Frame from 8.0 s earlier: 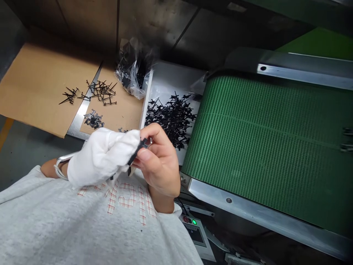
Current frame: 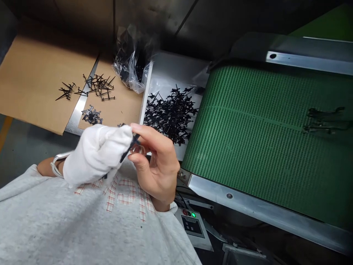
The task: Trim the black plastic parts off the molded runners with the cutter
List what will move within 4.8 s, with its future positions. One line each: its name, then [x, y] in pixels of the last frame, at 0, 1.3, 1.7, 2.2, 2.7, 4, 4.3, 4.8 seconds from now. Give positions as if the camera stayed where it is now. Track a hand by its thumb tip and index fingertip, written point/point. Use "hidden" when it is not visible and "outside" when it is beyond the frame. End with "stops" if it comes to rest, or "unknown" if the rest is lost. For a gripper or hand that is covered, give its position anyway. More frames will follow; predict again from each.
slim metal cutter: [141, 149] [144, 149] [150, 138] [124, 121] [118, 124] [139, 133] [143, 133] [136, 142]
black plastic part: [130, 147] [128, 146] [128, 142] [95, 116] hidden hidden hidden hidden
black plastic part: hidden hidden hidden hidden hidden [120, 125] [124, 126] [126, 139]
right hand: [129, 158]/[130, 121] [130, 159]/[130, 125] [130, 141]/[121, 126] [116, 117]/[114, 111] [117, 120]/[111, 118] [115, 133]/[120, 117] [120, 135]/[126, 115] [127, 150]/[122, 116]

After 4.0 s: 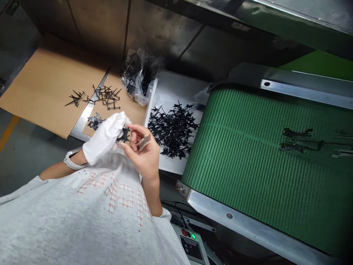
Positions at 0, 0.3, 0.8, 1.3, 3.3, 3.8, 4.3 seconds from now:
slim metal cutter: [142, 144] [147, 144] [140, 153] [139, 158] [146, 167] [150, 162] [145, 163]
black plastic part: [125, 135] [129, 136] [131, 148] [131, 155] [130, 162] [130, 159] [130, 157]
left hand: [127, 114]/[126, 124] [133, 121]/[121, 145] unknown
right hand: [120, 142]/[126, 127] [125, 144]/[131, 126] [132, 159]/[130, 128] [127, 162]/[122, 139] [127, 168]/[124, 149] [143, 167]/[141, 143] [131, 166]/[129, 159]

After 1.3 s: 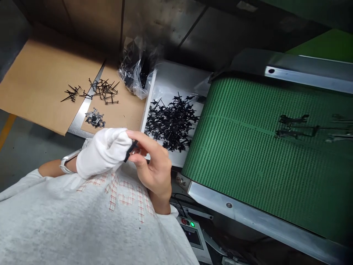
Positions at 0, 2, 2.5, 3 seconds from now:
slim metal cutter: [139, 152] [147, 161] [151, 157] [146, 157]
black plastic part: [131, 150] [131, 157] [130, 154] [130, 152]
right hand: [127, 157]/[121, 134] [127, 164]/[123, 143] [144, 161]/[141, 137] [131, 162]/[129, 154]

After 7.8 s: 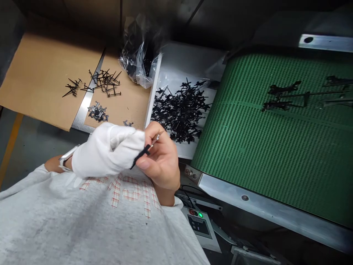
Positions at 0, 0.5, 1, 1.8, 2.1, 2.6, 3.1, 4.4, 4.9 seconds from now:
slim metal cutter: [152, 144] [147, 144] [143, 141] [145, 146] [144, 146] [146, 147] [154, 134] [159, 147] [157, 145]
black plastic part: [141, 155] [132, 142] [102, 114] hidden hidden hidden hidden hidden hidden
black plastic part: [126, 123] [126, 123] [126, 123] [126, 123] [126, 123] [127, 122] hidden hidden [165, 132]
left hand: [144, 132]/[123, 152] [152, 124]/[127, 148] [106, 113]/[103, 111] [103, 110]/[99, 106] [117, 120]/[116, 114] [130, 124]/[129, 121] [143, 121]/[132, 134] unknown
right hand: [128, 164]/[145, 151] [137, 144]/[140, 141] [133, 127]/[132, 133] [142, 130]/[137, 134] [141, 130]/[137, 134] [146, 129]/[140, 134] [150, 136]/[148, 108] [147, 148]/[138, 118] [145, 146]/[137, 117]

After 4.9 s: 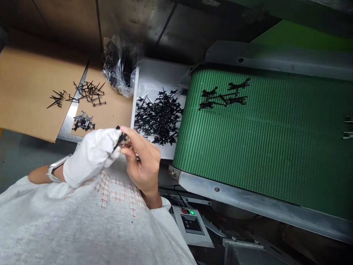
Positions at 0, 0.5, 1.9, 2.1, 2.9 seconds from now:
slim metal cutter: [131, 149] [138, 141] hidden [138, 132] [136, 145]
black plastic part: [120, 139] [120, 140] [81, 128] [83, 121] hidden
left hand: [120, 142]/[113, 150] [123, 132]/[108, 157] [97, 117]/[95, 126] [93, 118]/[90, 121] [93, 117]/[93, 116]

